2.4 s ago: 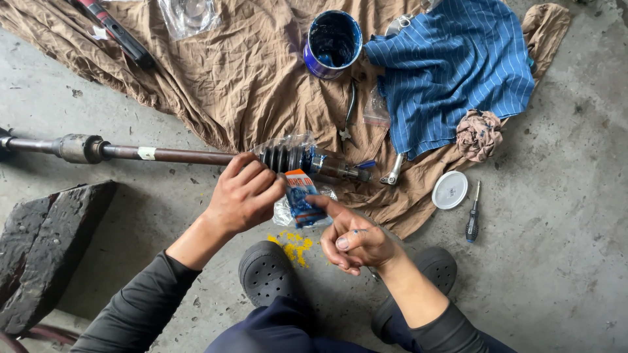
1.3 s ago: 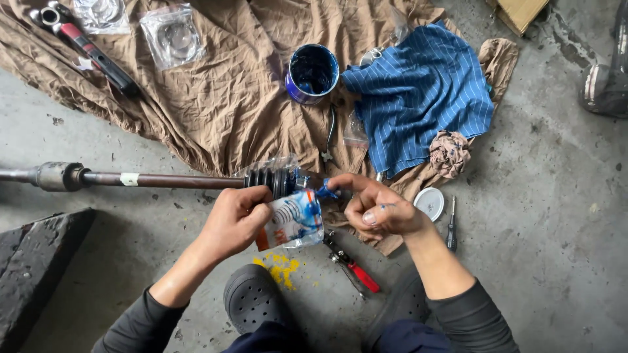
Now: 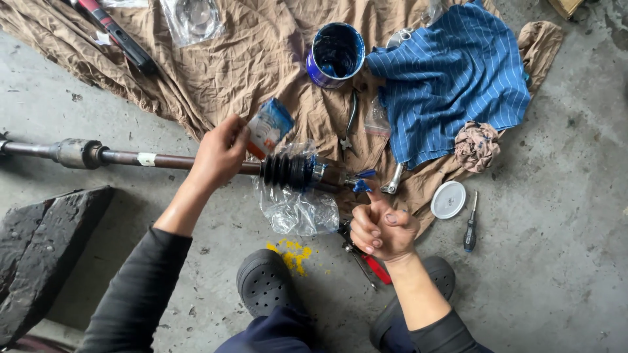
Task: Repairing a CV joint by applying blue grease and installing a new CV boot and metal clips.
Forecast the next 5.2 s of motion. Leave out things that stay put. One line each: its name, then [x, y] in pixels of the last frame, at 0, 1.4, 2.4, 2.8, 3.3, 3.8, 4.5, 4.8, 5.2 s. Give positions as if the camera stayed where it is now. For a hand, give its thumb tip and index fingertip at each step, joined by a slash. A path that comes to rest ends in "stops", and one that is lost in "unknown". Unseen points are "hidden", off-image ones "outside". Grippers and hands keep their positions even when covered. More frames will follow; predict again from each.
orange and blue grease packet: [267, 127] [260, 115] stops
CV axle shaft with black boot and joint: [201, 164] [214, 165] [213, 164] [209, 164] [211, 164] [211, 153] [198, 150] [196, 161] [201, 167]
crumpled clear plastic bag: [297, 203] [297, 203] [297, 203] [297, 203] [297, 203] [297, 203] [324, 201] [326, 185] [320, 165]
left hand: [250, 128]/[248, 129] [280, 184]/[283, 147] [281, 185]/[285, 148] [280, 187]/[284, 149] [288, 188]/[278, 147] [284, 169]/[274, 134] [276, 148]/[272, 149] [269, 161]/[274, 147] [273, 183]/[286, 155]
right hand: [390, 218]/[363, 177] [269, 209]/[311, 171] [304, 205]/[304, 190] [336, 204]/[336, 183] [339, 218]/[347, 202] [337, 235]/[377, 215] [361, 204]/[392, 186] [403, 197]/[412, 181] [387, 175]/[375, 171]

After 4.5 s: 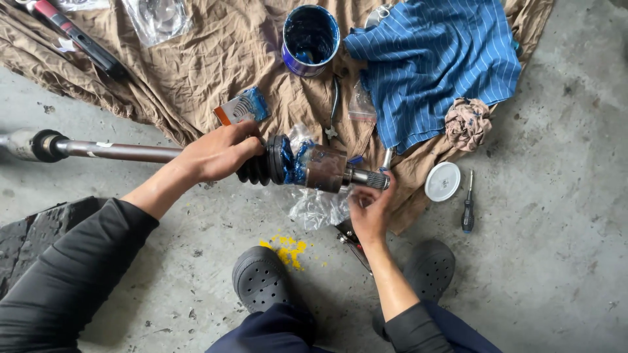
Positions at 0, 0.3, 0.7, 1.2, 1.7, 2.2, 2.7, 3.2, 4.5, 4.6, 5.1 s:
orange and blue grease packet: [241, 109] [241, 109] [241, 109] [241, 109] [241, 109] [241, 109] [241, 109] [241, 109] [282, 123] [281, 123] [292, 171]
CV axle shaft with black boot and joint: [177, 155] [177, 166] [183, 172] [189, 169] [175, 164] [181, 164] [194, 173] [181, 173] stops
crumpled clear plastic bag: [316, 194] [315, 179] [306, 155] [330, 165] [327, 144] [271, 178] stops
left hand: [258, 146]/[256, 146] [252, 160]/[258, 143] [259, 182]/[271, 151] [261, 171]/[267, 148] [248, 168]/[259, 142] [258, 166]/[266, 144] [266, 181]/[265, 155] [246, 150]/[233, 136] [279, 152]/[280, 146] [279, 151]/[282, 141] [290, 161]/[295, 146]
right hand: [355, 193]/[386, 171] [396, 184]/[405, 166] [380, 160]/[368, 157] [369, 177]/[393, 153] [352, 175]/[381, 156] [390, 187]/[423, 171] [365, 167]/[381, 143] [358, 161]/[368, 136] [290, 153]/[294, 133] [290, 154]/[296, 134] [324, 148]/[306, 136]

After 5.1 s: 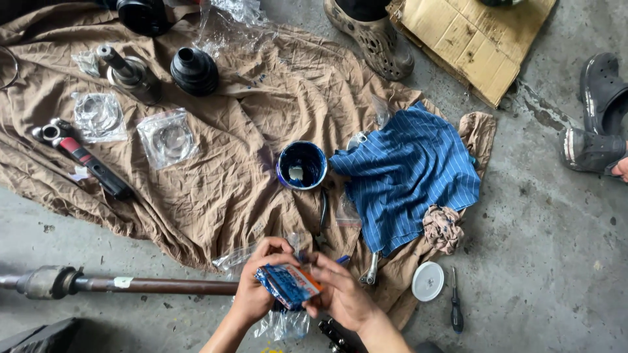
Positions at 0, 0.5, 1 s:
orange and blue grease packet: [289, 284] [287, 293] [346, 231]
left hand: [290, 277]/[295, 264] [293, 269]/[302, 257] [282, 222]/[256, 176]
right hand: [320, 266]/[304, 254] [308, 271]/[297, 264] [367, 230]/[368, 216]

